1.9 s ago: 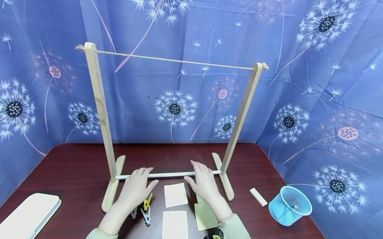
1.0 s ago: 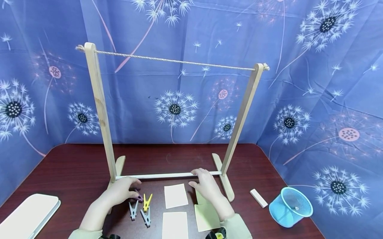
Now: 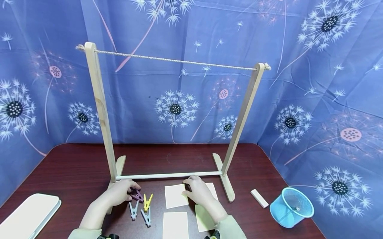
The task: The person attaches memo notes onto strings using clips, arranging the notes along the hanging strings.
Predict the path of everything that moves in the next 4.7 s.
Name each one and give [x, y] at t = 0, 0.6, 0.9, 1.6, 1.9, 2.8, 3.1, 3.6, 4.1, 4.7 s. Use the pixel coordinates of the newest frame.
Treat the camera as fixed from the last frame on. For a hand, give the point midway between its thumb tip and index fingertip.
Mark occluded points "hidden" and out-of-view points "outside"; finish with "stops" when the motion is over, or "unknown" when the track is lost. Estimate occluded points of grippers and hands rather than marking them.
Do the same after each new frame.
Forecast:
purple clothespin: [136, 196] [137, 196] [138, 194] [141, 181] [140, 178] [140, 177] [139, 177] [130, 163] [129, 135] [122, 95]
yellow memo note: [177, 195] [177, 195] [176, 195] [174, 195] [174, 193] [175, 190] [173, 186] [164, 168] [154, 144] [137, 118]
left hand: [137, 194] [136, 195] [137, 193] [140, 179] [140, 172] [139, 172] [138, 170] [134, 158] [131, 130] [123, 88]
right hand: [184, 188] [185, 190] [185, 189] [182, 191] [183, 189] [184, 185] [181, 182] [172, 164] [162, 141] [147, 114]

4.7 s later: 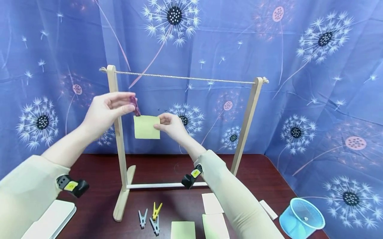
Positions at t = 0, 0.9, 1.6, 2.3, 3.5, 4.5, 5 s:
purple clothespin: [135, 106] [126, 53] [124, 54] [128, 64] [131, 69] stops
yellow memo note: [147, 127] [136, 94] [134, 92] [135, 93] [134, 92] [134, 88] [135, 88]
left hand: [137, 100] [126, 43] [126, 43] [132, 52] [134, 57] stops
right hand: [156, 124] [147, 91] [145, 87] [145, 87] [144, 85] [146, 85] [149, 89]

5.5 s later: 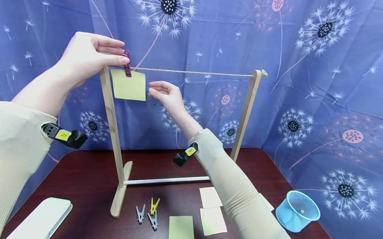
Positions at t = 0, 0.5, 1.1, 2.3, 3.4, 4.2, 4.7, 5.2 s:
yellow clothespin: [154, 206] [154, 206] [154, 206] [154, 206] [156, 206] [158, 198] stops
left hand: [128, 52] [117, 46] [156, 129] [157, 193] [158, 204] [158, 202] [159, 202] [162, 202]
right hand: [151, 88] [163, 95] [178, 125] [208, 176] [212, 187] [211, 194] stops

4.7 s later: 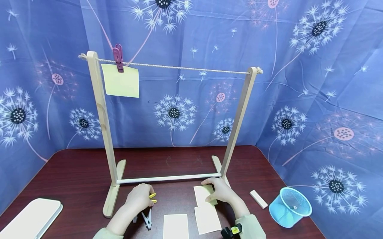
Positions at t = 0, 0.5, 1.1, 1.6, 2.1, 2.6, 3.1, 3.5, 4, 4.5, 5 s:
yellow clothespin: [153, 198] [153, 197] [154, 196] [153, 195] [153, 195] [153, 196] [153, 195] [155, 188] [158, 168] [158, 146] [157, 118]
yellow memo note: [205, 195] [204, 195] [204, 196] [203, 194] [202, 195] [201, 194] [200, 193] [199, 190] [193, 178] [182, 165] [172, 148]
left hand: [154, 201] [156, 200] [157, 201] [157, 200] [157, 200] [157, 201] [157, 200] [162, 190] [165, 168] [163, 146] [161, 116]
right hand: [205, 192] [207, 192] [207, 193] [206, 191] [206, 188] [207, 189] [208, 189] [207, 186] [200, 174] [189, 161] [179, 143]

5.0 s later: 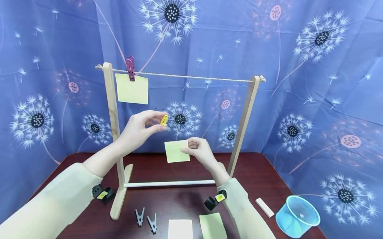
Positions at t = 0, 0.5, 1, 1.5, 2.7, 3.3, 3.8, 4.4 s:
yellow clothespin: [164, 121] [165, 84] [167, 63] [167, 55] [165, 64] [166, 67] [167, 69] [168, 70]
yellow memo note: [177, 151] [172, 130] [170, 114] [169, 103] [166, 94] stops
left hand: [168, 120] [170, 83] [171, 58] [171, 47] [170, 53] [171, 56] [171, 60] [173, 62]
right hand: [184, 147] [179, 125] [178, 109] [177, 98] [176, 88] [176, 88] [176, 85] [176, 85]

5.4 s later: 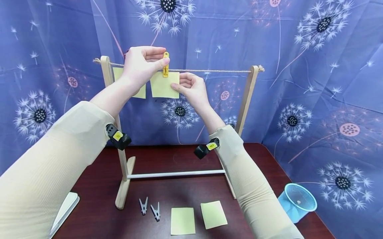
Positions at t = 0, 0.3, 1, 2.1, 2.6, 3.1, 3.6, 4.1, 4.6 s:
left hand: [169, 54] [169, 55] [160, 54] [154, 141] [153, 172] [151, 190] [150, 200] [148, 204] [148, 205]
right hand: [175, 81] [175, 82] [181, 91] [188, 143] [188, 166] [184, 185] [180, 199] [179, 211] [180, 214]

